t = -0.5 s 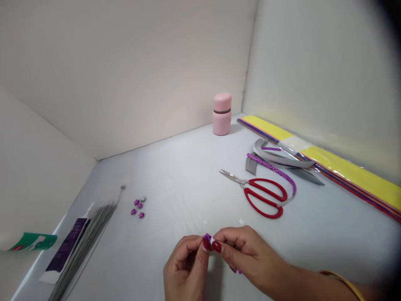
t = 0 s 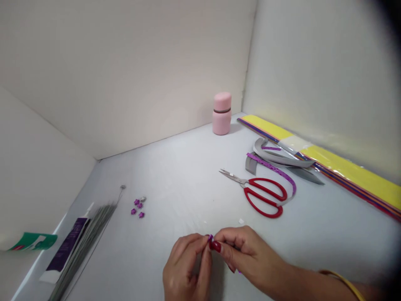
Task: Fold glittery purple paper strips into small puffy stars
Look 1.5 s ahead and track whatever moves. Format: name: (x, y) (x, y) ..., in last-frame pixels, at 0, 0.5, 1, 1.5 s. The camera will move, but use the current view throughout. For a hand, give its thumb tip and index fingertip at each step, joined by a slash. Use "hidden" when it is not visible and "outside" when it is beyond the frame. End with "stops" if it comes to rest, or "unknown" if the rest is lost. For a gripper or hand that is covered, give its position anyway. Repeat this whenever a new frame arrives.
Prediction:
left hand: (205, 248)/(213, 242) (206, 240)/(210, 234) (212, 241)/(214, 247) (207, 242)/(211, 243)
right hand: (209, 245)/(216, 262) (210, 246)/(224, 267) (209, 245)/(218, 261) (207, 241)/(213, 258)

